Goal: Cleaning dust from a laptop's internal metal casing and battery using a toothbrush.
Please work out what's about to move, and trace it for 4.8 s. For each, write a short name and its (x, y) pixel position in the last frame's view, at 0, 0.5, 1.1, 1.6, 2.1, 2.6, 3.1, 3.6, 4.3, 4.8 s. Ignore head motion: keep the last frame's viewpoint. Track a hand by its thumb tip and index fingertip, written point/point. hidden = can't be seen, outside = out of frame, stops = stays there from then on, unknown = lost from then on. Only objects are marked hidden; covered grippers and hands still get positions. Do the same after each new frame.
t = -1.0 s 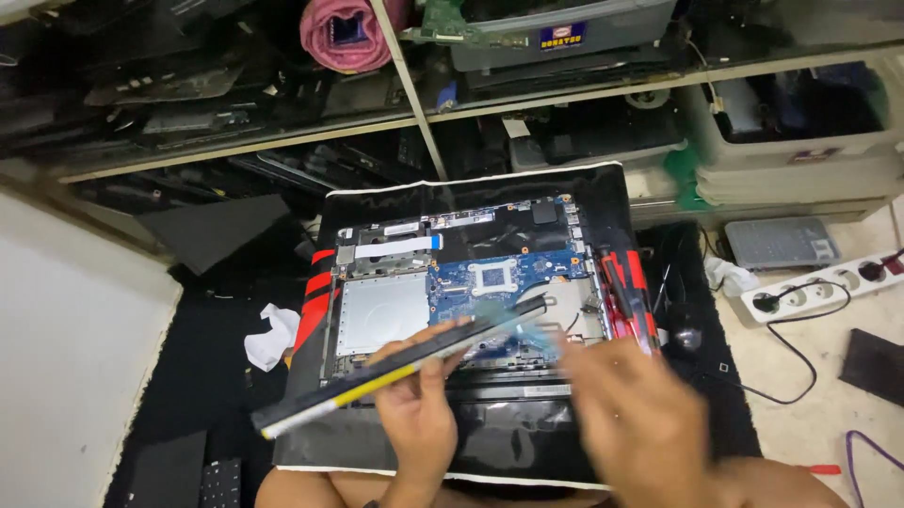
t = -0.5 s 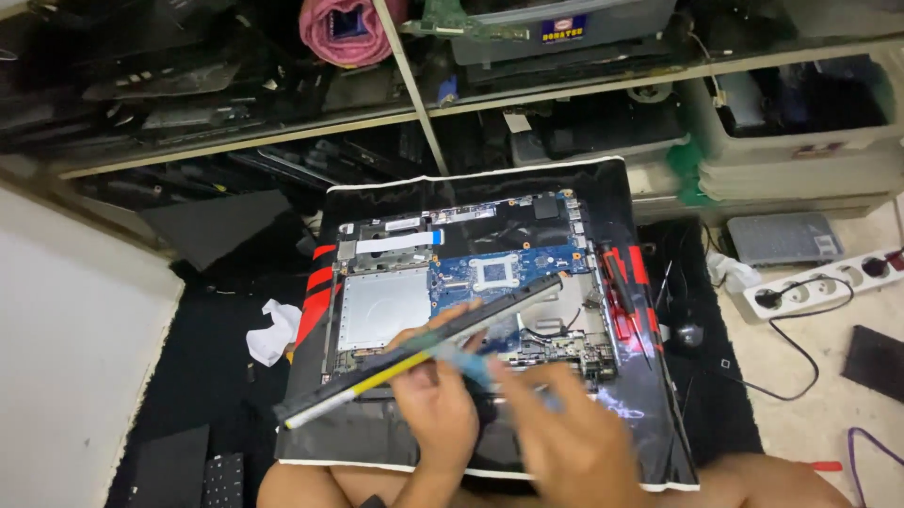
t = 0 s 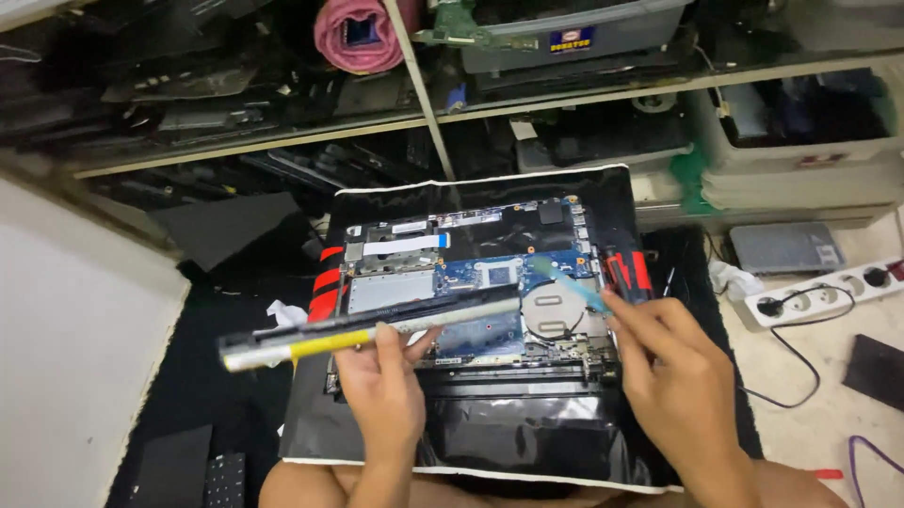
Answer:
long black laptop battery with yellow and white label: (370, 329) (375, 288) (379, 288) (378, 292) (378, 298) (393, 302) (410, 315) (435, 363) (303, 436) (252, 490)
blue toothbrush: (595, 301) (555, 340) (570, 349) (563, 347) (563, 336) (567, 334) (572, 338) (646, 290) (663, 276) hidden
left hand: (385, 334)/(369, 314) (374, 290)/(377, 272) (379, 294)/(382, 278) (378, 296)/(380, 277) (372, 296)/(376, 283) (385, 301)/(387, 281) (402, 312)/(402, 289) (411, 354)/(421, 325) (269, 423)/(285, 412) (249, 477)/(247, 481)
right hand: (609, 331)/(598, 299) (593, 362)/(563, 331) (604, 375)/(574, 344) (602, 369)/(574, 344) (597, 361)/(569, 328) (608, 358)/(575, 326) (611, 361)/(575, 321) (659, 322)/(659, 289) (671, 314)/(674, 292) unknown

